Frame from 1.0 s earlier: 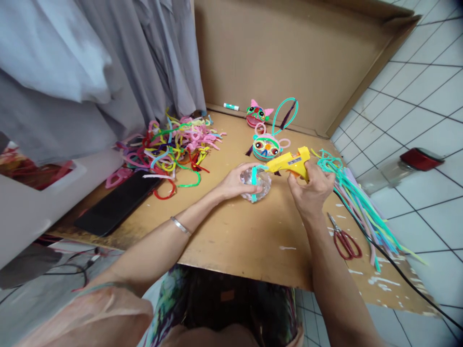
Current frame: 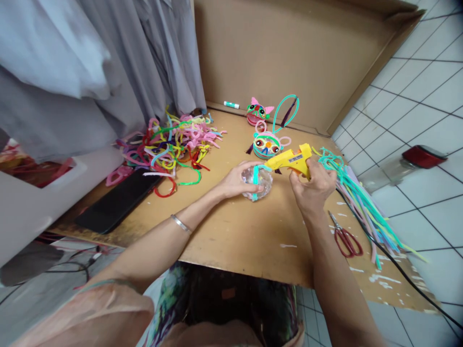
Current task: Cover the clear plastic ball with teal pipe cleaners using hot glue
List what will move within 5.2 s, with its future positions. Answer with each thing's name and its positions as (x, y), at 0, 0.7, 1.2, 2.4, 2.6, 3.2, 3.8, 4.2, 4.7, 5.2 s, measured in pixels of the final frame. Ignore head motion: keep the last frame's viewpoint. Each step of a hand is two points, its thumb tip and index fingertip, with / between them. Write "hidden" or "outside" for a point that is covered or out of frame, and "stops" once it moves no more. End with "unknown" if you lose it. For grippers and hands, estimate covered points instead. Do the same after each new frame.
yellow hot glue gun: (294, 159) (296, 159) (297, 159) (305, 179) (307, 182) stops
right hand: (294, 172)/(299, 162) (295, 172)/(300, 163) (295, 172)/(300, 165) (302, 180)/(312, 178) (291, 172)/(294, 162) (268, 175)/(263, 173) (273, 177)/(267, 178) (268, 182)/(265, 182) stops

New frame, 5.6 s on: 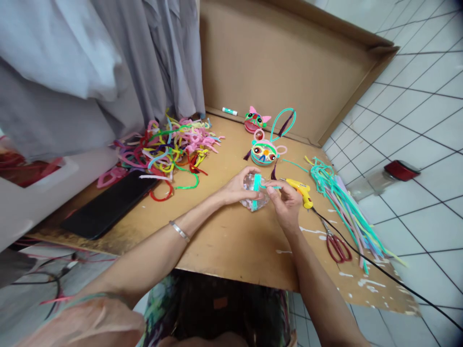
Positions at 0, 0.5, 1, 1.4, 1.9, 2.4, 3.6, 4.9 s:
teal pipe cleaner: (258, 183) (258, 184) (258, 183) (258, 183) (258, 184) (259, 185) (263, 191) (263, 193)
left hand: (261, 197)/(259, 173) (261, 195)/(260, 176) (261, 195)/(261, 176) (261, 194)/(261, 176) (262, 194)/(262, 179) (264, 206)/(264, 178) (265, 217)/(268, 185) (265, 217)/(270, 187)
right hand: (269, 189)/(265, 189) (268, 188)/(264, 189) (269, 188)/(265, 188) (268, 189)/(265, 188) (269, 188)/(265, 188) (270, 186)/(266, 186) (287, 177)/(273, 179) (282, 176)/(267, 183)

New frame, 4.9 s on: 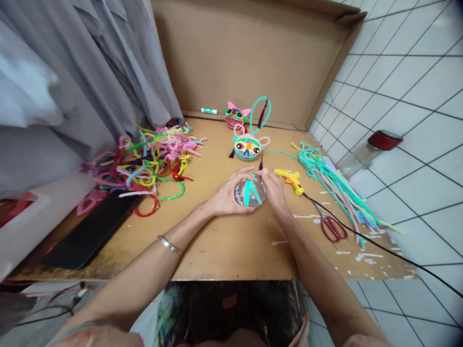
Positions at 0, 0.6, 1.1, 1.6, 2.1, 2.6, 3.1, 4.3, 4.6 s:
clear plastic ball: (250, 192) (249, 192) (248, 192) (248, 191) (247, 190) (245, 185) (248, 190) (248, 189) (241, 183)
teal pipe cleaner: (249, 188) (249, 188) (248, 188) (248, 185) (246, 185) (242, 179) (250, 185) (249, 185) (239, 178)
left hand: (254, 212)/(255, 181) (253, 211)/(253, 180) (254, 211)/(253, 181) (254, 209)/(253, 171) (253, 205)/(251, 173) (252, 198)/(246, 171) (252, 203)/(253, 176) (253, 204)/(254, 175) (249, 191)/(242, 167)
right hand: (263, 168)/(253, 178) (266, 168)/(256, 174) (261, 170)/(251, 177) (260, 171)/(249, 178) (269, 169)/(264, 172) (261, 176)/(260, 174) (252, 179)/(252, 181) (255, 180)/(250, 173) (260, 180)/(256, 168)

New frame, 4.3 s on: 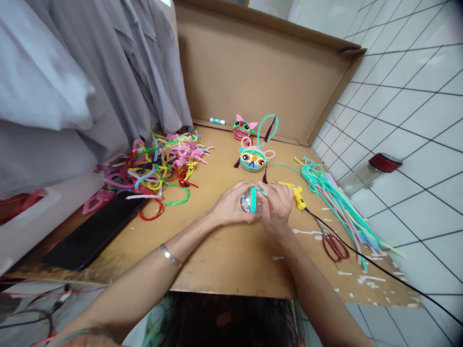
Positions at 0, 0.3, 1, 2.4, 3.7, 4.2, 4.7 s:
clear plastic ball: (252, 200) (246, 194) (246, 194) (247, 194) (248, 196) (249, 197) (246, 193)
yellow hot glue gun: (296, 194) (296, 194) (296, 194) (296, 194) (296, 194) (292, 191) (294, 173)
teal pipe cleaner: (254, 197) (244, 189) (244, 188) (245, 190) (245, 191) (247, 193) (244, 189)
left hand: (256, 216)/(259, 187) (252, 203)/(247, 179) (254, 202)/(245, 178) (254, 204)/(249, 180) (254, 206)/(248, 180) (255, 209)/(250, 182) (253, 204)/(247, 178)
right hand: (261, 193)/(256, 186) (265, 193)/(261, 181) (272, 188)/(271, 197) unknown

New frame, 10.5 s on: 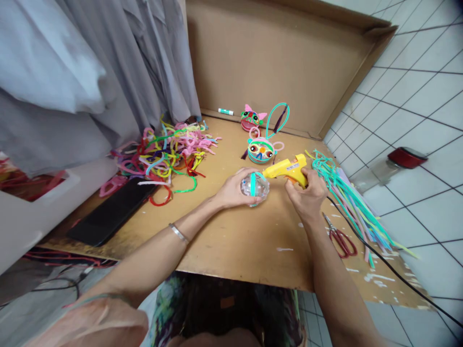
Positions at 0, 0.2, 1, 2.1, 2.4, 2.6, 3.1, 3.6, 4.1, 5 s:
yellow hot glue gun: (289, 170) (291, 168) (289, 169) (304, 178) (302, 182) stops
right hand: (290, 181)/(297, 172) (290, 181)/(298, 172) (289, 180)/(297, 173) (300, 181)/(307, 184) (298, 182)/(307, 182) (287, 179)/(292, 169) (271, 187)/(267, 186) (267, 188)/(263, 188) (263, 191)/(258, 187) (266, 193)/(256, 188)

